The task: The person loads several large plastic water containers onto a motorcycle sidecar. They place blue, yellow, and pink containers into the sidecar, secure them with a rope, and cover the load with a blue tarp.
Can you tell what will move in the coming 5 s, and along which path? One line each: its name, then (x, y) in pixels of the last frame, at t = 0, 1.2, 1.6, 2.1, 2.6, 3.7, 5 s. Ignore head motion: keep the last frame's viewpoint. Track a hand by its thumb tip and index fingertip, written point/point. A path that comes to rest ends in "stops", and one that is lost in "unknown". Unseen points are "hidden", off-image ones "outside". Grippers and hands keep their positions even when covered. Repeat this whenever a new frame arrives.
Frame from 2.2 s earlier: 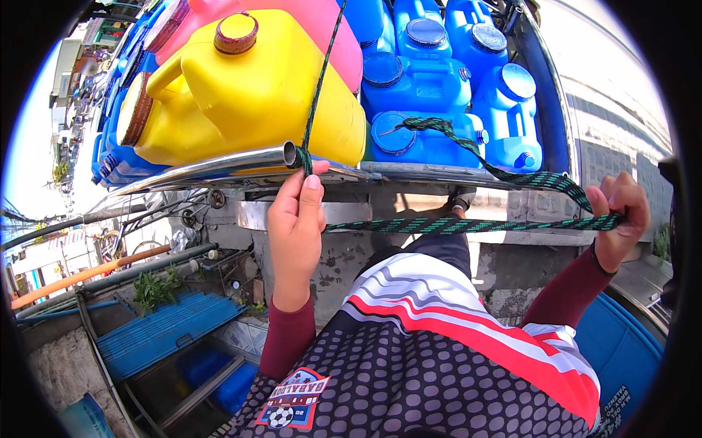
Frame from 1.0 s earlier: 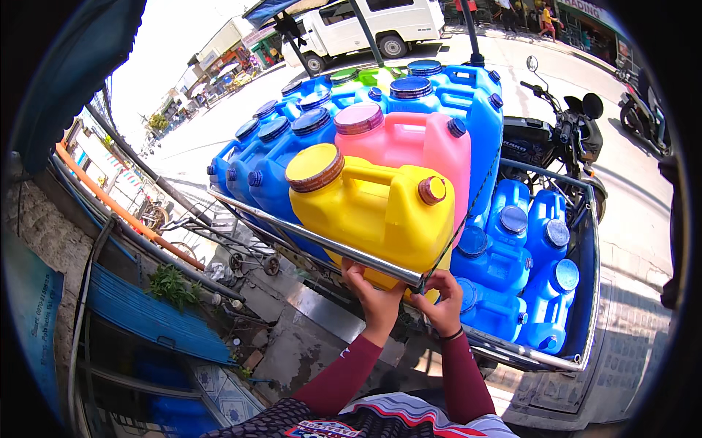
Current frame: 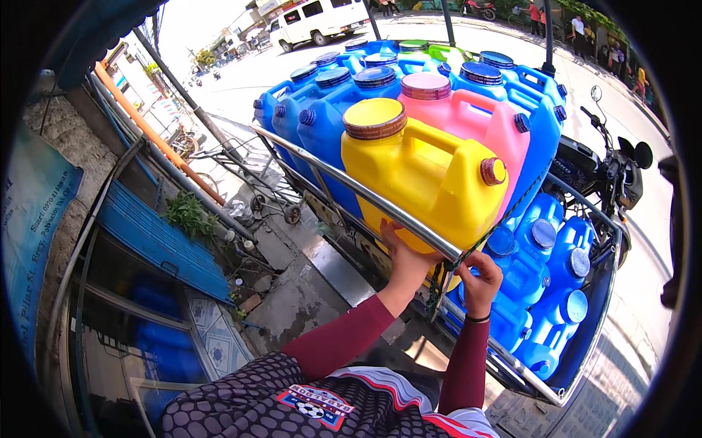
green and black bungee rope: (458, 263) (518, 359) (449, 350) (432, 254) (431, 251) (442, 260) (472, 263)
left hand: (448, 251)/(392, 219) (448, 266)/(464, 270) (424, 268)/(425, 263) (411, 243)/(404, 234) (423, 243)/(374, 207) (433, 248)/(380, 214) (435, 299)/(431, 300)

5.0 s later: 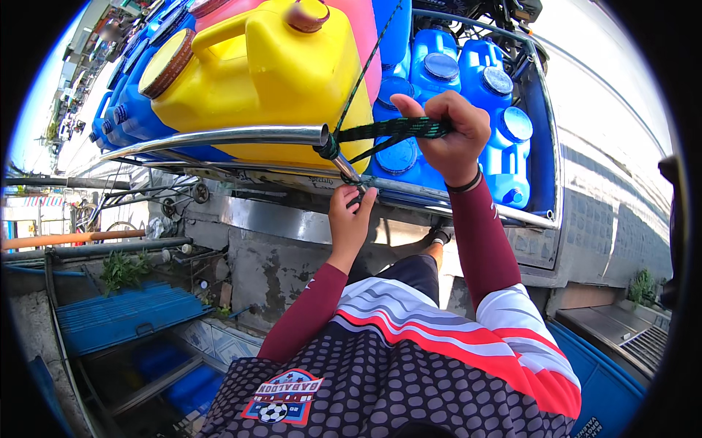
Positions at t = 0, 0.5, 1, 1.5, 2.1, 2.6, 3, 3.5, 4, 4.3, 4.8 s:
green and black bungee rope: (367, 131) (332, 152) (324, 155) (306, 164) (290, 175) (387, 126) (457, 207) (448, 209) (425, 85) (438, 49) (369, 31)
left hand: (356, 188)/(354, 191) (340, 184)/(342, 189) (367, 186)/(360, 185) (385, 203)/(378, 199) (367, 213)/(366, 217) (373, 173)/(374, 152) (352, 154)/(371, 174) (342, 186)/(361, 204) (337, 179)/(357, 191) (322, 164)/(343, 170) (414, 117)/(408, 120)
right hand: (392, 101)/(432, 119) (370, 163)/(371, 161) (356, 162)/(360, 165) (374, 147)/(378, 140) (378, 152)/(388, 147) (506, 76)/(511, 110) (624, 157)/(627, 173) (561, 122)/(564, 131) outside outside outside

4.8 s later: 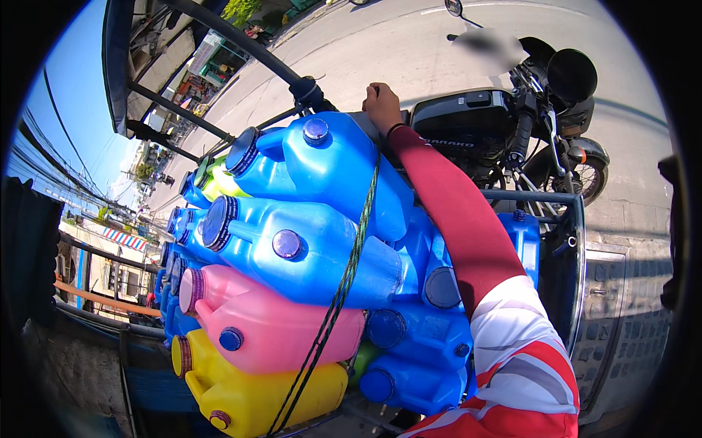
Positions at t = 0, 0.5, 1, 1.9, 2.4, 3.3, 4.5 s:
green and black bungee rope: (349, 274) (348, 296) (372, 272) (395, 280) (388, 274) (313, 339) (313, 339)
left hand: outside (225, 290)/(222, 269) (305, 97)/(306, 88) (311, 112)/(316, 105) (303, 106)/(311, 96) (185, 366)/(188, 356) (209, 413)/(214, 393)
right hand: (363, 86)/(370, 78) (298, 111)/(296, 100) (308, 105)/(306, 98) (318, 109)/(322, 105) (323, 114)/(328, 110) (338, 272)/(349, 221) (365, 203)/(377, 173)

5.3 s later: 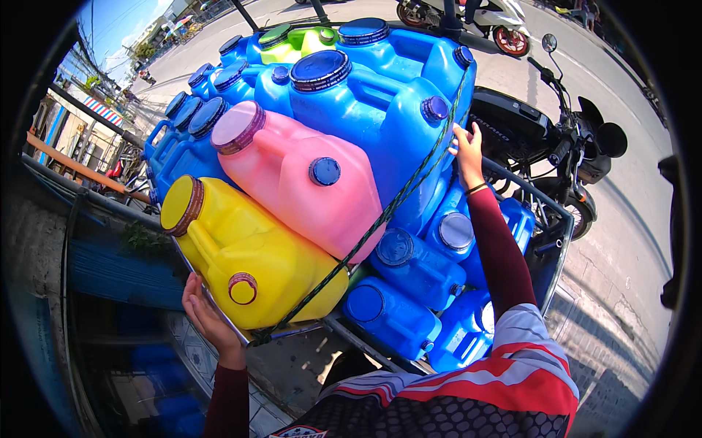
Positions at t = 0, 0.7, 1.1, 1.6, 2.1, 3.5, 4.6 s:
green and black bungee rope: (384, 217) (380, 225) (383, 257) (384, 247) (361, 272) hidden hidden
metal hand truck: hidden hidden hidden hidden hidden (149, 180) (162, 174)
left hand: (190, 295)/(197, 276) (203, 269)/(203, 260) (206, 273)/(205, 265) (222, 284)/(224, 277) (245, 321)/(243, 309) (178, 275)/(181, 274) (187, 176)/(188, 176)
right hand: (459, 126)/(465, 123) (425, 182)/(413, 194) (415, 215)/(413, 241) (435, 207)/(444, 191) (396, 244)/(408, 231) (185, 220)/(185, 220) (226, 137)/(227, 139)

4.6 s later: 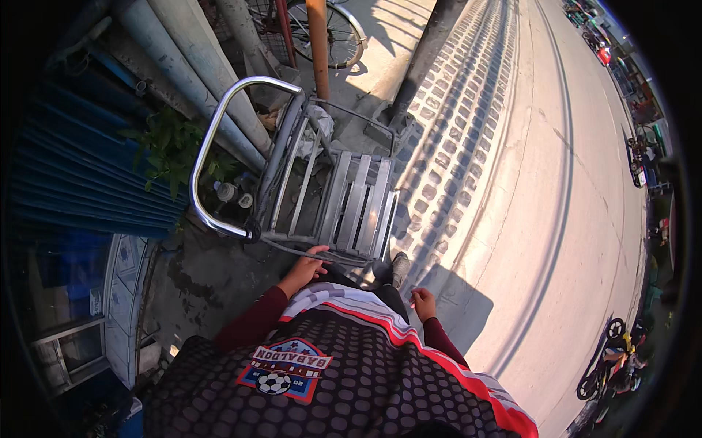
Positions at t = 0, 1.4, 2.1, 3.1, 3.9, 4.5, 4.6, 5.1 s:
metal hand truck: (318, 192) (322, 211) outside outside outside stops
left hand: (321, 260)/(326, 249) (335, 255)/(344, 256) (438, 416)/(439, 410) (423, 424)/(425, 421) (461, 411)/(452, 405) (317, 320)/(318, 315) (287, 329)/(289, 325) (173, 364)/(168, 364)
right hand: (414, 293)/(411, 292) (360, 167)/(357, 162) (325, 355)/(343, 346) (322, 387)/(337, 386) (340, 317)/(350, 315) (276, 256)/(277, 254) (275, 288)/(276, 287) (208, 282)/(210, 279)

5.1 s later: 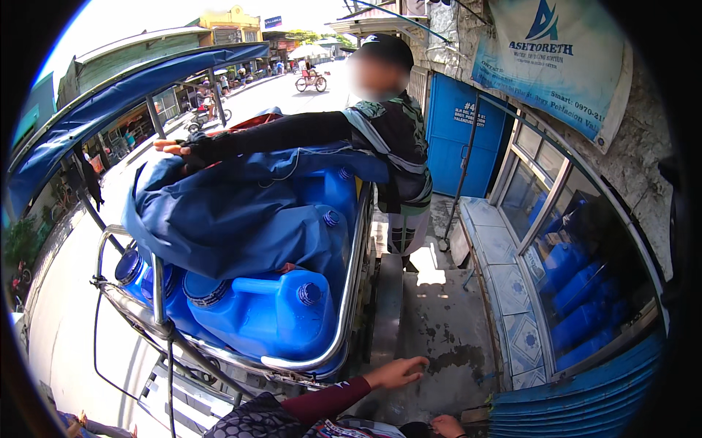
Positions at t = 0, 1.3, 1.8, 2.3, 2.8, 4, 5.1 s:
blue tarp with red patch: (236, 214) (281, 239) (268, 241) (267, 242) (278, 255) (290, 258) (286, 248)
left hand: (421, 373)/(428, 362) (251, 305)/(270, 281) (168, 397)/(170, 355) (304, 375)/(281, 353) (314, 369)/(279, 361) (328, 378)/(278, 379) (299, 349)/(274, 355)
right hand: (425, 423)/(426, 424) (365, 253)/(343, 230) (346, 200)/(354, 191) (342, 218)/(324, 187) (355, 220)/(344, 214) (375, 221)/(376, 198) (369, 224)/(377, 222)

